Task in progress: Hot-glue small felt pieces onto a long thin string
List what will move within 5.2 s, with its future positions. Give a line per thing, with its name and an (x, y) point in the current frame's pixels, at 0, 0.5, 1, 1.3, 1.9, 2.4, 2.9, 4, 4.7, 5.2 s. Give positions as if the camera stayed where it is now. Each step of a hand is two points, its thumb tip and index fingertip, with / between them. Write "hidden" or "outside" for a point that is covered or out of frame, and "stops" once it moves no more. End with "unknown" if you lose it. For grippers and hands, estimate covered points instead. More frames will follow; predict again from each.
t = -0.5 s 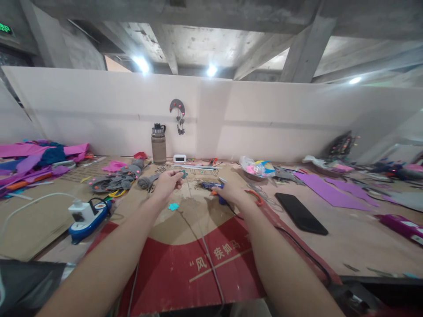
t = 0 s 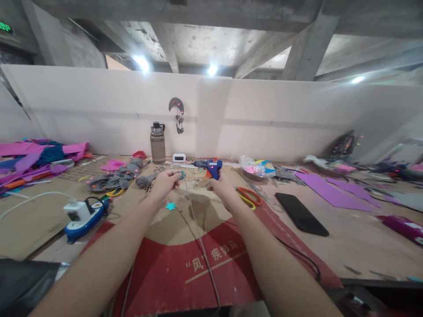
blue hot glue gun: (211, 167) (202, 167) (198, 170) (198, 171) (198, 170) (198, 170) (208, 180) hidden hidden hidden
small teal felt star: (182, 175) (177, 172) (178, 173) (178, 173) (178, 172) (178, 172) (180, 173) (196, 179) (198, 180) (198, 184)
long thin grey string: (200, 240) (196, 233) (197, 235) (196, 235) (196, 235) (196, 236) (199, 238) (215, 244) (216, 244) (219, 245)
left hand: (183, 174)/(181, 177) (178, 171)/(174, 175) (179, 170)/(175, 175) (179, 170)/(175, 175) (178, 171)/(174, 175) (179, 171)/(176, 175) (183, 171)/(178, 174) (197, 179)/(193, 177) (201, 183)/(194, 180) (195, 177)/(195, 184)
right hand: (210, 179)/(209, 173) (200, 181)/(199, 171) (199, 182)/(198, 171) (199, 183)/(197, 171) (200, 183)/(198, 170) (200, 182)/(198, 170) (208, 186)/(209, 186) (203, 175)/(202, 179) (202, 175)/(200, 178) (199, 177)/(199, 181)

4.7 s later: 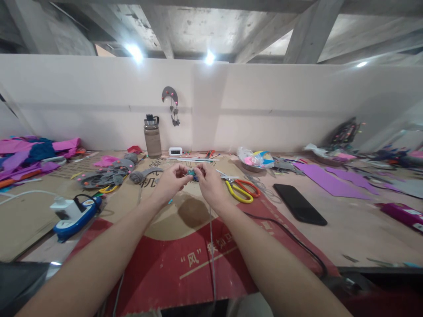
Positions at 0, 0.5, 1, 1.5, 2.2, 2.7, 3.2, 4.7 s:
small teal felt star: (192, 173) (192, 178) (189, 186) (191, 188) (188, 175) (187, 170) stops
left hand: (195, 176)/(188, 174) (188, 171)/(189, 177) (188, 184)/(189, 181) (188, 186)/(190, 182) (187, 177)/(183, 175) (187, 172)/(182, 172) (185, 171)/(180, 171) (186, 170)/(185, 170)
right hand: (196, 168)/(194, 172) (193, 171)/(193, 175) (190, 179)/(190, 183) (191, 181)/(191, 185) (192, 176)/(191, 179) (192, 174)/(191, 181) (194, 175)/(192, 175) (195, 170)/(196, 179)

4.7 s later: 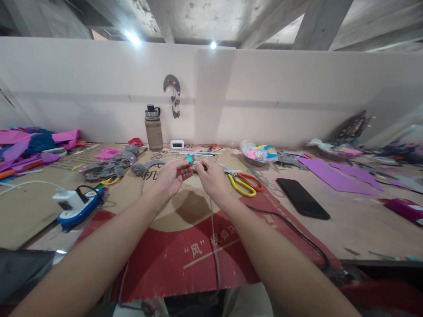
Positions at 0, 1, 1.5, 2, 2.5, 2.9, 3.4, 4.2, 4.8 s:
small teal felt star: (190, 159) (191, 159) (193, 159) (191, 162) (189, 160) (193, 160) (193, 164) (193, 172) (191, 172)
left hand: (188, 163)/(187, 162) (193, 161)/(188, 163) (195, 162)/(189, 164) (196, 165)/(190, 163) (194, 163)/(187, 160) (195, 164)/(193, 163) (175, 144)/(181, 154) (193, 178)/(193, 178) (190, 174)/(191, 175)
right hand: (198, 163)/(198, 172) (198, 162)/(198, 172) (199, 160)/(196, 171) (197, 161)/(192, 173) (194, 165)/(194, 165) (199, 166)/(199, 167) (200, 169)/(201, 171) (198, 177)/(198, 179) (195, 172)/(195, 171)

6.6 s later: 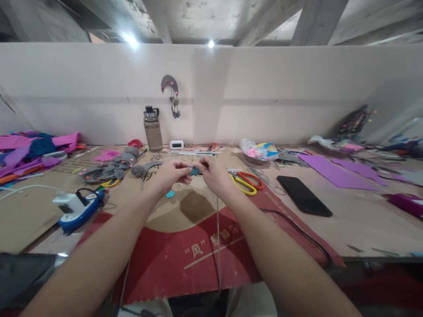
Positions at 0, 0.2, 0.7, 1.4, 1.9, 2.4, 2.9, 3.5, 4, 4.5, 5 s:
small teal felt star: (195, 171) (196, 171) (194, 172) (191, 170) (191, 169) (192, 168) (193, 167) (196, 164) (193, 169) (189, 168) (179, 159)
left hand: (194, 170)/(193, 169) (196, 171)/(194, 169) (196, 168)/(193, 171) (192, 165)/(190, 168) (193, 165)/(191, 167) (193, 165)/(192, 166) (190, 166)/(193, 163) (169, 156)/(160, 162) (194, 165)/(194, 170) (191, 165)/(188, 167) (181, 157)/(177, 158)
right hand: (199, 164)/(199, 169) (199, 163)/(199, 170) (195, 164)/(197, 168) (195, 164)/(196, 168) (196, 165)/(198, 171) (196, 164)/(197, 167) (197, 163)/(200, 168) (200, 160)/(203, 167) (195, 165)/(198, 169) (193, 166)/(193, 168) (192, 167)/(190, 172)

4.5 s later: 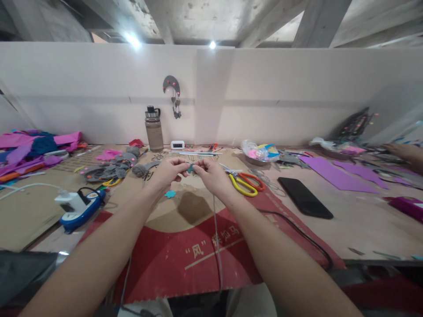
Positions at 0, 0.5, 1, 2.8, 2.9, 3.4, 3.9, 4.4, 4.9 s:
blue hot glue gun: (200, 172) (200, 172) (200, 172) hidden hidden (204, 153) (201, 157) stops
small teal felt star: (190, 168) (181, 160) (176, 157) (172, 153) (172, 153) (170, 152) (172, 153) stops
long thin grey string: (216, 229) (215, 229) (207, 227) (194, 215) stops
left hand: (192, 165)/(190, 168) (182, 157)/(178, 158) (176, 154)/(172, 156) (170, 152)/(169, 153) (170, 152)/(169, 153) (169, 152)/(166, 152) (170, 152)/(168, 153) stops
right hand: (194, 166)/(194, 169) (193, 167)/(191, 173) (205, 162)/(204, 167) unknown

